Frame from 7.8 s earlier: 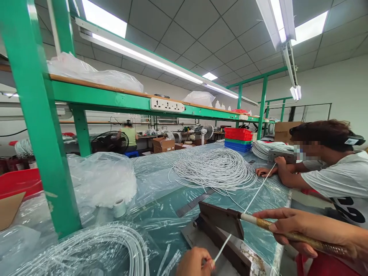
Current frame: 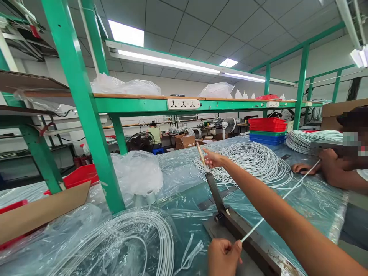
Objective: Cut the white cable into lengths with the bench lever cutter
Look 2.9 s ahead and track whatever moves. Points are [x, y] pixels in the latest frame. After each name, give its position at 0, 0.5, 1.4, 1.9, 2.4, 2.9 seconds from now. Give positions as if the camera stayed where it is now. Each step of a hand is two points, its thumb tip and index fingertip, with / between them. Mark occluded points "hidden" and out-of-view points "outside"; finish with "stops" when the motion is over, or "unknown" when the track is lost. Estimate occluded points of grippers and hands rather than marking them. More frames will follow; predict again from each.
cutter lever with blade and wooden handle: [208, 172] [236, 169] [282, 231] [280, 226] [278, 221] [216, 166]
white cable: [275, 206] [273, 207] [272, 212] [272, 213] [233, 226] [226, 236]
left hand: [240, 236]/[237, 262] [237, 242]/[239, 249] [237, 245]/[239, 249] [237, 246]/[238, 251] [231, 231]/[233, 239] [233, 237]/[228, 242]
right hand: [201, 151]/[202, 161] [243, 148]/[234, 161] [317, 254]/[296, 241] unknown

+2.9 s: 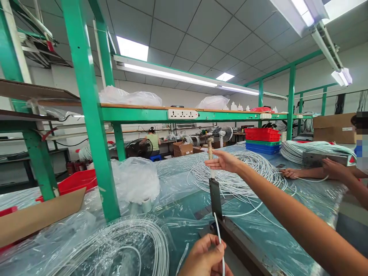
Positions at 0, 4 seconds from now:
cutter lever with blade and wooden handle: [212, 173] [204, 179]
white cable: [220, 239] [275, 210]
left hand: [226, 239]/[222, 246] [238, 247]/[241, 262]
right hand: [213, 149]/[208, 153] [211, 275]/outside

